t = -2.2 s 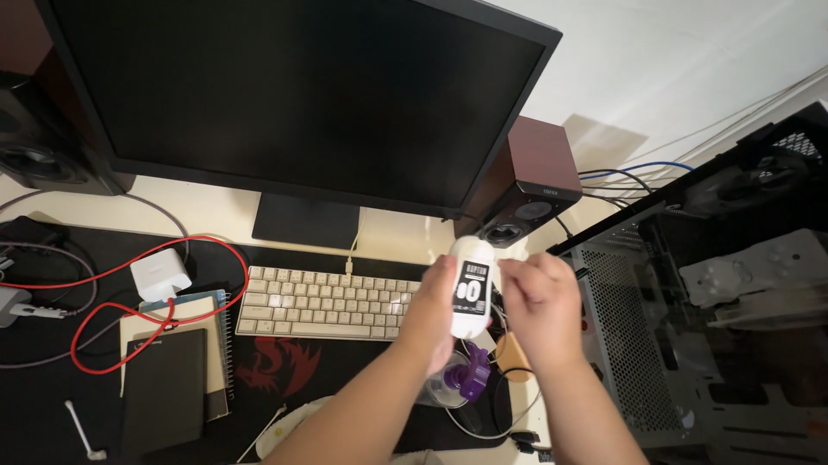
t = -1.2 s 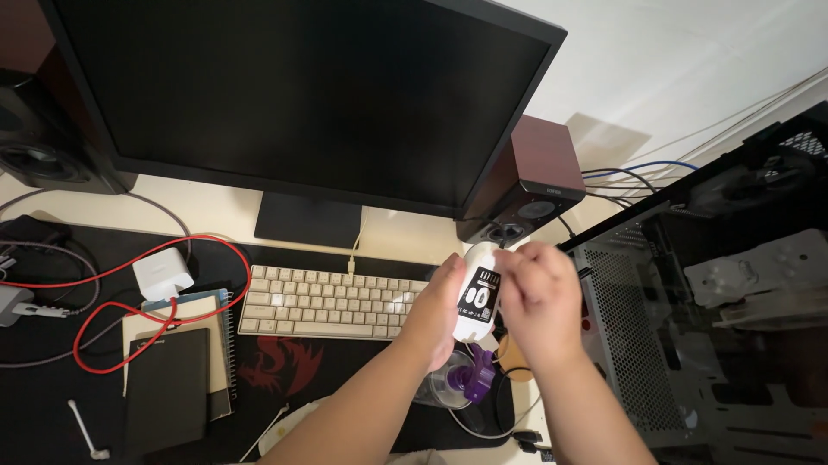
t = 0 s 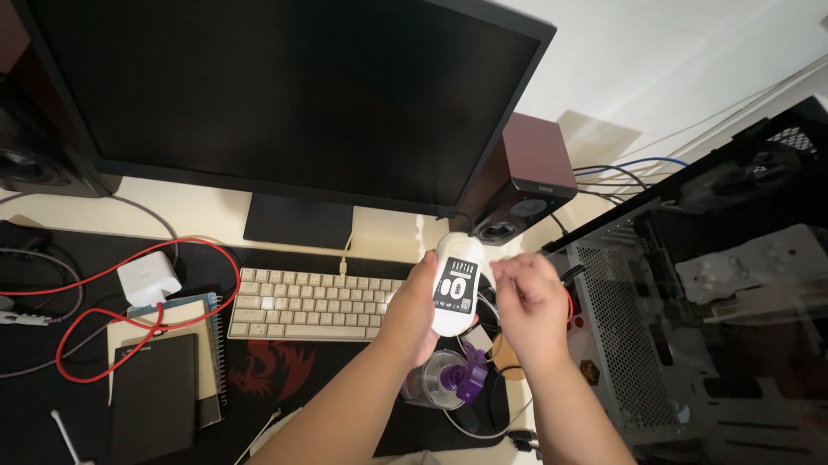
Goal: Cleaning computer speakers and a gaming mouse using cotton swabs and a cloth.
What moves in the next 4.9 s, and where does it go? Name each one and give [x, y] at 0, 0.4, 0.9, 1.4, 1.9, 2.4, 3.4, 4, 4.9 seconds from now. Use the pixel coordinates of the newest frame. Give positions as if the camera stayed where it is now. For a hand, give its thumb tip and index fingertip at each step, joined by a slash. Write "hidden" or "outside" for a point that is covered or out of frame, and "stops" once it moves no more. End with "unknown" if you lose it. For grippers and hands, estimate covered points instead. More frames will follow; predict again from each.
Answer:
white gaming mouse: [455, 284] [459, 291] [462, 293] [466, 295] [467, 299] [465, 300] [445, 285] [449, 294] [446, 297]
white cotton swab: hidden hidden hidden hidden hidden hidden [510, 296] [478, 286] [461, 304]
left hand: [429, 256]/[457, 261] [433, 259]/[458, 264] [437, 262]/[441, 257] [439, 265]/[442, 261] [444, 268]/[442, 264] [444, 270]/[441, 263] [418, 257]/[453, 266] [424, 260]/[429, 247] [451, 268]/[425, 245]
right hand: [498, 277]/[494, 270] [504, 269]/[502, 262] [505, 273]/[503, 265] [506, 273]/[502, 264] [506, 276]/[501, 267] [504, 281]/[495, 267] [516, 289]/[508, 286] [486, 290]/[476, 290] [477, 316]/[465, 305]

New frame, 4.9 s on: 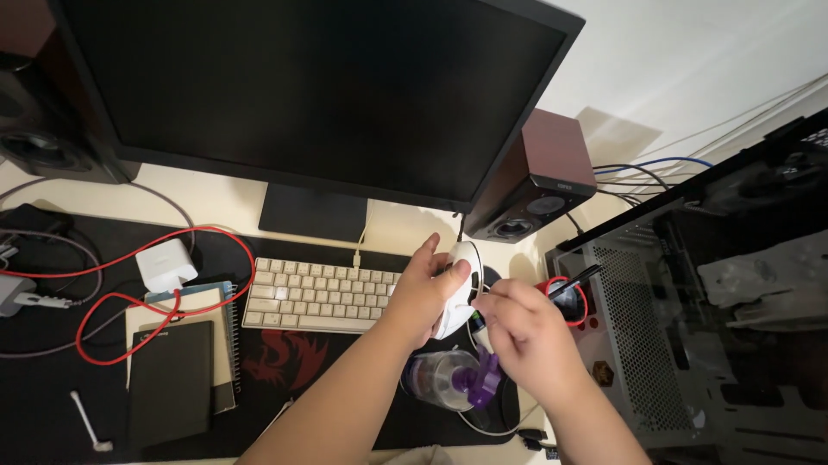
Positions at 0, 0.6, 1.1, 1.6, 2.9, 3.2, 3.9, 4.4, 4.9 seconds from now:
white gaming mouse: [458, 292] [465, 285] [467, 285] [465, 282] [451, 275] [451, 277] [460, 313] stops
white cotton swab: [476, 300] [480, 295] [480, 295] [472, 300] [480, 309] [478, 311] [502, 281] [504, 287] [530, 322]
left hand: [464, 262]/[437, 239] [450, 236]/[475, 254] [451, 236]/[471, 254] [443, 237]/[459, 255] [424, 237]/[474, 241] [412, 225]/[480, 241] [441, 255]/[492, 284] [443, 258]/[480, 264] [448, 261]/[482, 263]
right hand: [493, 312]/[480, 301] [498, 307]/[488, 293] [495, 307]/[486, 294] [498, 311]/[480, 298] [493, 311]/[485, 304] [491, 310]/[488, 303] [510, 292]/[504, 283] [514, 295]/[510, 286] [513, 307]/[504, 296]

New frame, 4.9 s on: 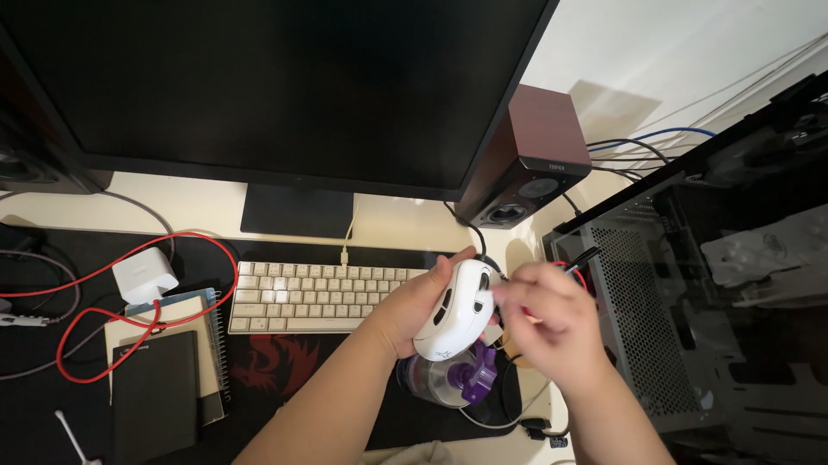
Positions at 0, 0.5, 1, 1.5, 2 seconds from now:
white cotton swab: [525, 315] [536, 310] [485, 301] [533, 313] [541, 303]
right hand: [507, 300]/[497, 289] [510, 297]/[501, 288] [506, 308]/[495, 298] [512, 295]/[505, 283] [521, 291]/[513, 278]

